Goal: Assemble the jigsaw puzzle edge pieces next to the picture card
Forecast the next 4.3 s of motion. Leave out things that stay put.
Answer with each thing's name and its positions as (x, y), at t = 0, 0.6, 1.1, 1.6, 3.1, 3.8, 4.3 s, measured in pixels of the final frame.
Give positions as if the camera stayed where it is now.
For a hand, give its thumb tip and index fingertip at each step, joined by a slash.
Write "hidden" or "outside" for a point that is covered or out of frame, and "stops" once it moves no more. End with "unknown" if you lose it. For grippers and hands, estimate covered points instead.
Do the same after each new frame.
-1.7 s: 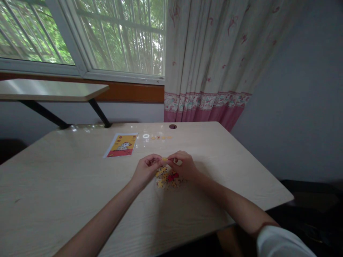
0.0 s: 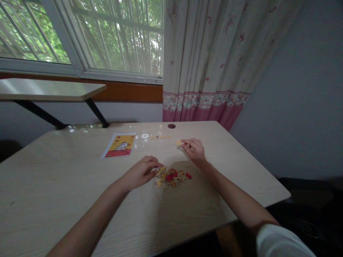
yellow puzzle piece: (179, 143) (173, 137) stops
yellow and white puzzle piece: hidden hidden (157, 166) (161, 170) (156, 154) (147, 153) (148, 153)
left hand: (157, 171)/(164, 168) (159, 173)/(163, 169) (160, 168)/(163, 166) (162, 172)/(164, 170) (152, 156)/(152, 157) (144, 154)/(145, 154) (150, 160)/(151, 157)
right hand: (181, 145)/(180, 141) (176, 137)/(176, 136) (176, 148)/(175, 147) (168, 171)/(169, 169) (174, 159)/(173, 160) (174, 161)/(173, 163) (173, 162)/(173, 164)

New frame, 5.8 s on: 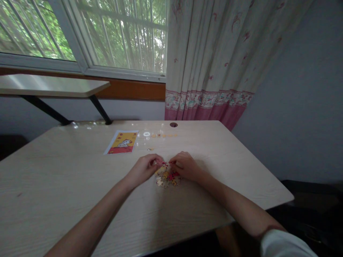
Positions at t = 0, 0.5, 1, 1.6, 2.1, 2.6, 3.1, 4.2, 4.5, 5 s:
red puzzle piece: (165, 164) (167, 163) (179, 146) (165, 142) (151, 146) stops
right hand: (171, 166)/(170, 165) (171, 165)/(171, 165) (185, 148)/(183, 148) (168, 144)/(168, 144) (154, 146)/(155, 146) (151, 148)/(151, 146) (152, 150)/(151, 148) (164, 148)/(162, 149) (177, 159)/(175, 159) (175, 162)/(172, 161)

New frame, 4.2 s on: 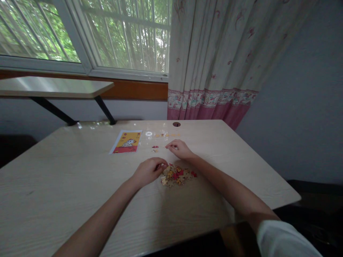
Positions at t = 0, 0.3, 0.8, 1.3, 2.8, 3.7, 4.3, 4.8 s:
yellow puzzle piece: hidden hidden (167, 162) (172, 164) (186, 149) (164, 150) stops
left hand: (164, 166)/(167, 168) (164, 167)/(167, 167) (169, 163)/(167, 166) (171, 163)/(170, 166) (152, 171)/(152, 173) (154, 171)/(156, 173) (154, 172)/(157, 173) (166, 179)/(167, 174)
right hand: (168, 148)/(165, 148) (181, 158)/(178, 159) (179, 161)/(176, 161) (175, 166)/(174, 165) (190, 149)/(188, 149) (166, 150)/(166, 150) (169, 156)/(167, 155) (171, 180)/(169, 173)

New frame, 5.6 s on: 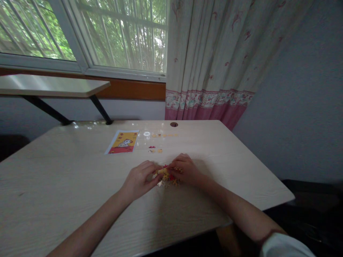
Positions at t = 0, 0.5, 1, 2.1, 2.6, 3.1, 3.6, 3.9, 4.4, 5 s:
yellow puzzle piece: (163, 171) (174, 157) (180, 150) (167, 150) stops
left hand: (161, 174)/(162, 171) (156, 171)/(159, 165) (153, 171)/(155, 169) (153, 170)/(155, 170) (152, 171)/(155, 171) (153, 171)/(156, 170) (156, 174)/(158, 173) (157, 172)/(157, 174) (159, 170)/(160, 170) (161, 168)/(163, 166)
right hand: (168, 171)/(168, 170) (178, 157)/(178, 158) (184, 150)/(183, 150) (169, 153)/(167, 152) (167, 154)/(164, 152) (172, 154)/(169, 154) (174, 167)/(172, 167) (174, 168)/(171, 168) (166, 172)/(165, 170) (166, 173)/(165, 172)

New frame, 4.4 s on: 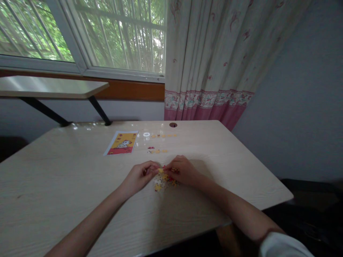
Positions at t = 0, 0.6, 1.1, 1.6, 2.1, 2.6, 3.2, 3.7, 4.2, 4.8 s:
yellow puzzle piece: (161, 170) (162, 171) (164, 167) (163, 168) (185, 143) (179, 143) (147, 136) stops
left hand: (159, 171)/(159, 171) (160, 169)/(162, 166) (163, 171)/(161, 167) (161, 171)/(161, 168) (153, 170)/(157, 168) stops
right hand: (166, 173)/(165, 171) (165, 173)/(164, 173) (166, 168)/(167, 169) (167, 168)/(167, 167) (190, 144)/(187, 144) (182, 144)/(180, 144) (150, 134)/(150, 134) (152, 135)/(147, 137) (154, 135)/(148, 136) (157, 142)/(152, 144)

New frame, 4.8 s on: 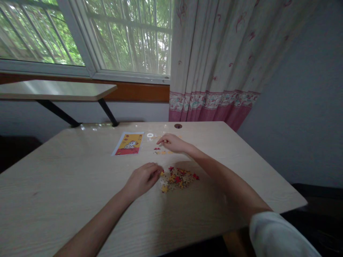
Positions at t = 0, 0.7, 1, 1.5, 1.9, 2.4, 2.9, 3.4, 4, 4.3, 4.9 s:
red puzzle piece: (171, 169) (175, 167) (174, 169) (168, 167) (174, 155) (182, 148) (174, 147) (164, 148) stops
yellow puzzle piece with dark marking: hidden hidden hidden hidden (162, 172) (162, 172) (159, 168) (156, 168) (157, 168) (162, 168) (167, 169)
left hand: (159, 173)/(163, 173) (159, 172)/(163, 172) (162, 171)/(166, 172) (163, 168)/(164, 170) (162, 165)/(164, 166) (155, 171)/(160, 169) (155, 170)/(155, 171) (156, 169)/(156, 167) (156, 169)/(158, 167) (162, 168)/(161, 168) (167, 170)/(166, 168)
right hand: (162, 143)/(157, 145) (177, 167)/(175, 168) (176, 169)/(175, 169) (171, 167)/(171, 166) (178, 155)/(177, 155) (184, 149)/(184, 149) (176, 147)/(177, 148) (166, 147)/(167, 147) (173, 149)/(173, 150) (177, 162)/(177, 162) (170, 170)/(170, 170)

